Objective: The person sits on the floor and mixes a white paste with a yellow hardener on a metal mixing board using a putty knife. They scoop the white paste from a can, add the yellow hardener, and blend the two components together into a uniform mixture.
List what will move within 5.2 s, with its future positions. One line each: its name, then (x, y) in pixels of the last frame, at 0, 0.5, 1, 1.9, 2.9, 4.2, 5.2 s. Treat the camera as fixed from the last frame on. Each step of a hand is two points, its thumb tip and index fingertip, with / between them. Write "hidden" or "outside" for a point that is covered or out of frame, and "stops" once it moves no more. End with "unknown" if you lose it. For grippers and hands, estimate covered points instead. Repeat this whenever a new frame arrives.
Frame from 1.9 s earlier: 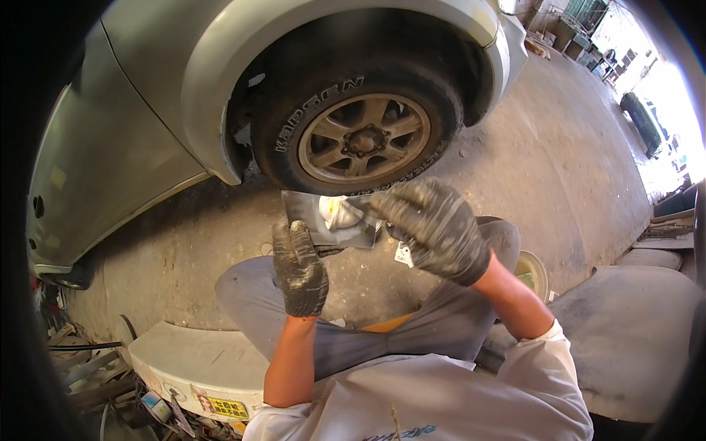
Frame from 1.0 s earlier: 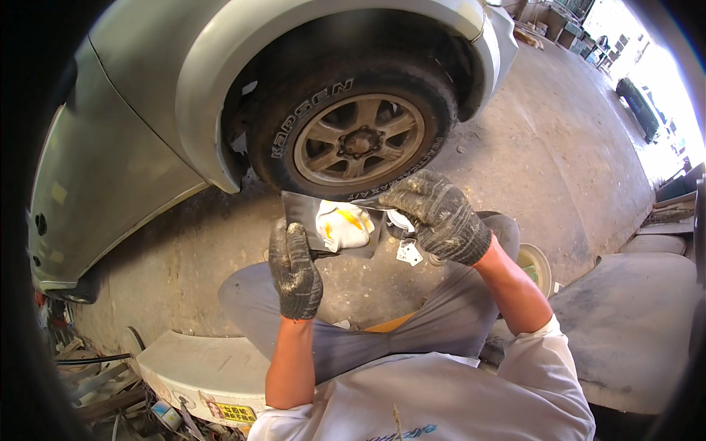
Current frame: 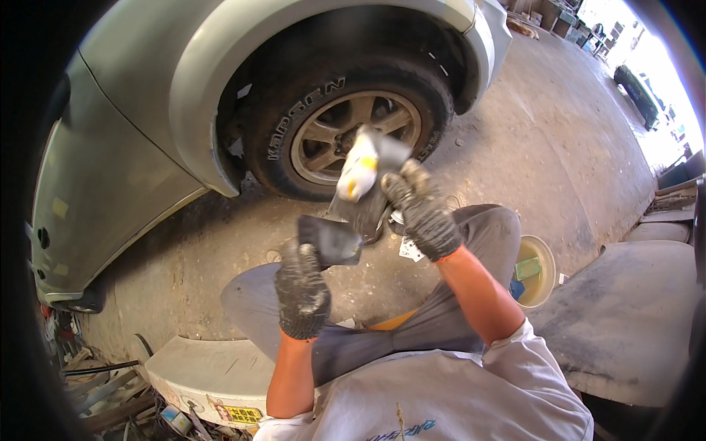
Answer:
metal mixing board: (330, 240) (319, 231) (324, 216) (321, 213) (321, 219) (315, 216) (320, 222)
wide putty knife: (368, 182) (365, 209) (352, 228) (367, 223) (346, 202) (370, 225) (356, 193)
left hand: (313, 260)/(308, 247) (296, 258)/(282, 231) (312, 249)/(297, 219) (307, 247)/(300, 228) (295, 239)/(283, 220) (298, 246)/(290, 225) (294, 240)/(287, 223)
right hand: (383, 186)/(387, 171) (388, 219)/(375, 195) (384, 238)/(361, 215) (379, 220)/(383, 204) (392, 226)/(369, 200) (383, 218)/(389, 211) (393, 227)/(373, 205)

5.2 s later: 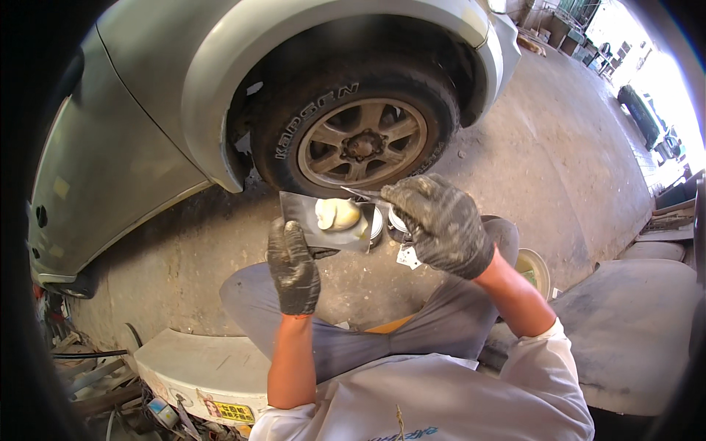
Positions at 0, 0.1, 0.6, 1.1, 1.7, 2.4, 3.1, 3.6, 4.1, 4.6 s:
metal mixing board: (327, 222) (320, 214) (340, 225) (308, 214) (335, 243) (316, 214) (326, 218) (315, 214) (334, 231) (322, 217)
wide putty knife: (366, 195) (356, 223) (362, 202) (390, 204) (369, 192) (356, 218) (372, 200) (369, 224) (377, 169) (360, 191)
left hand: (300, 238)/(294, 220) (303, 241)/(292, 214) (311, 248)/(303, 217) (281, 227)/(275, 218) (323, 261)/(319, 238) (298, 235)/(290, 216) (290, 225)/(293, 213) (296, 234)/(282, 220) (313, 252)/(303, 226) (289, 225)/(295, 217)
right hand: (400, 230)/(382, 208) (398, 239)/(371, 220) (399, 219)/(380, 194) (409, 211)/(403, 205) (378, 189)/(378, 177) (400, 236)/(371, 217) (409, 212)/(385, 195) (384, 233)/(382, 215) (390, 171)/(388, 164) (399, 215)/(382, 183)

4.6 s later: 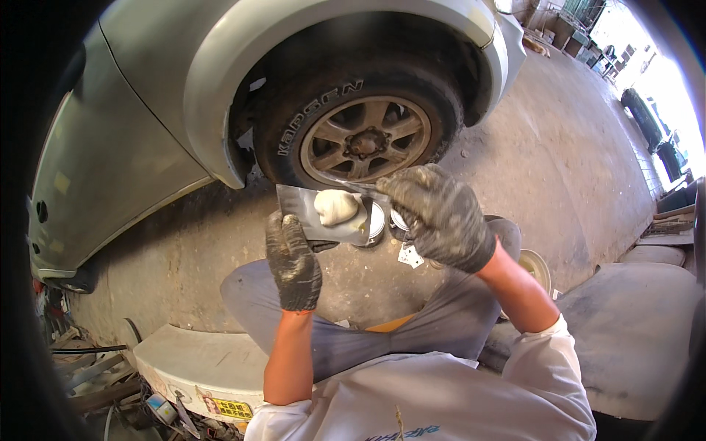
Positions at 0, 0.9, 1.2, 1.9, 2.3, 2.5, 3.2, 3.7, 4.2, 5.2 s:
metal mixing board: (324, 215) (324, 217) (307, 210) (330, 232) (323, 232) (321, 229) (310, 223) (320, 231) (338, 238) (358, 250)
wide putty knife: (364, 190) (373, 199) (375, 217) (379, 171) (365, 216) (366, 224) (372, 235) (367, 225) (415, 221) (392, 240)
left hand: (291, 222)/(297, 214) (288, 220)/(291, 209) (284, 228)/(271, 214) (312, 251)/(305, 225) (286, 231)/(287, 221) (280, 228)/(282, 216) (269, 223)/(270, 210) (279, 228)/(280, 216) (307, 235)/(303, 222) (315, 241)/(319, 226)
right hand: (402, 214)/(386, 181) (407, 215)/(386, 193) (392, 214)/(392, 204) (392, 178)/(394, 172) (381, 233)/(375, 208) (384, 240)/(376, 218) (400, 239)/(387, 228) (389, 236)/(378, 217) (426, 203)/(389, 193) (372, 269)/(360, 222)

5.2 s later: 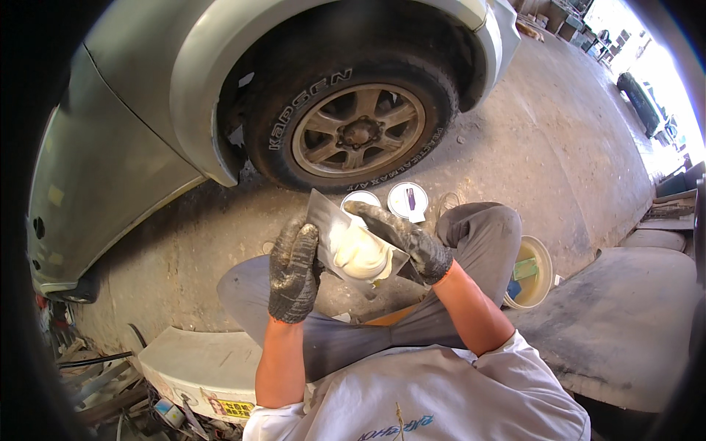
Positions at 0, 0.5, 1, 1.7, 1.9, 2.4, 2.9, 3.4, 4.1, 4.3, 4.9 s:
metal mixing board: (353, 245) (374, 254) (377, 259) (315, 216) (321, 218) (331, 236) (315, 233) (306, 212) (296, 212) (309, 215) (333, 241)
wide putty knife: (388, 233) (395, 235) (383, 232) (368, 228) (361, 228) (363, 178) (358, 218) (333, 211) (373, 202) (358, 224) (354, 185)
left hand: (308, 237)/(312, 221) (325, 237)/(328, 228) (326, 241)/(326, 226) (292, 238)/(274, 224) (310, 248)/(298, 224) (306, 243)/(308, 244) (285, 246)/(272, 230) (299, 238)/(283, 219) (273, 235)/(262, 226) (292, 237)/(286, 230) (293, 253)/(289, 238)
right hand: (369, 264)/(354, 215) (377, 226)/(348, 209) (391, 219)/(355, 203) (380, 228)/(385, 220) (371, 224)/(377, 212) (374, 181)/(378, 170) (374, 223)/(367, 198) (376, 228)/(352, 212) (392, 201)/(391, 200) (369, 213)/(371, 212) (372, 192)/(377, 183)

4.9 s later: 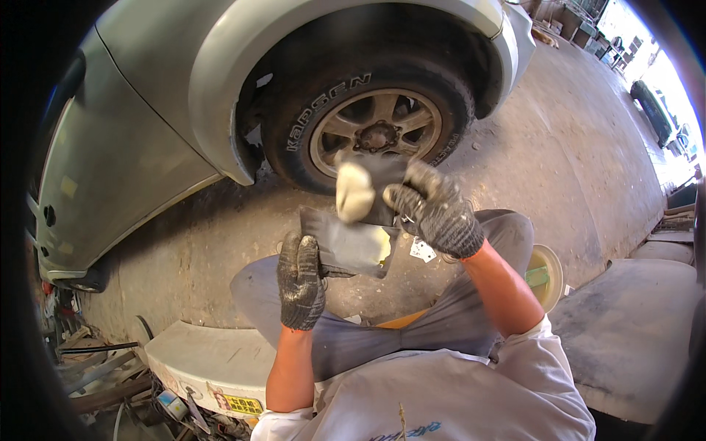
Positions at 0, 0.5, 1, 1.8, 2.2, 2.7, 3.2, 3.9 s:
metal mixing board: (349, 243) (330, 210) (351, 214) (339, 215) (341, 234) (329, 214) (339, 213) (315, 209)
wide putty knife: (372, 189) (357, 215) (364, 192) (373, 220) (392, 162) (363, 204) (359, 203) (384, 216)
left hand: (308, 253)/(306, 238) (317, 228)/(305, 214) (317, 221)/(315, 206) (334, 248)/(328, 221) (315, 240)/(311, 230) (307, 235)/(296, 215) (311, 238)/(307, 213) (292, 225)/(281, 213)
right hand: (389, 196)/(395, 188) (395, 236)/(371, 214) (405, 211)/(383, 186) (383, 212)/(387, 208) (404, 170)/(404, 160) (402, 232)/(381, 206) (400, 223)/(377, 197) (398, 210)/(400, 209)

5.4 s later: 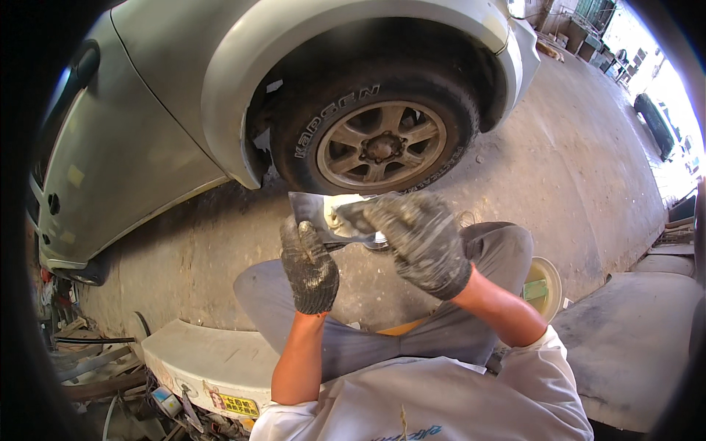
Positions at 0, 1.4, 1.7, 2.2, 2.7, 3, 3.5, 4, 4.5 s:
metal mixing board: (329, 217) (347, 246) (340, 243) (329, 215) (343, 223) (322, 217) (334, 215) (352, 239) (332, 227)
wide putty knife: (359, 216) (369, 203) (362, 201) (360, 233) (363, 203) (399, 186) (375, 230) (395, 176) (395, 211)
left hand: (307, 226)/(311, 223) (330, 260)/(325, 235) (299, 244)/(297, 232) (313, 244)/(300, 217) (308, 229)/(314, 220) (291, 227)/(286, 216) (327, 235)/(322, 225) (330, 250)/(327, 237) (300, 227)/(298, 212)
right hand: (391, 245)/(373, 223) (387, 197)/(392, 191) (385, 216)/(384, 201) (399, 245)/(377, 223) (407, 219)/(383, 198) (427, 198)/(417, 185) (389, 224)/(391, 217) (410, 183)/(410, 178) (416, 238)/(404, 213)

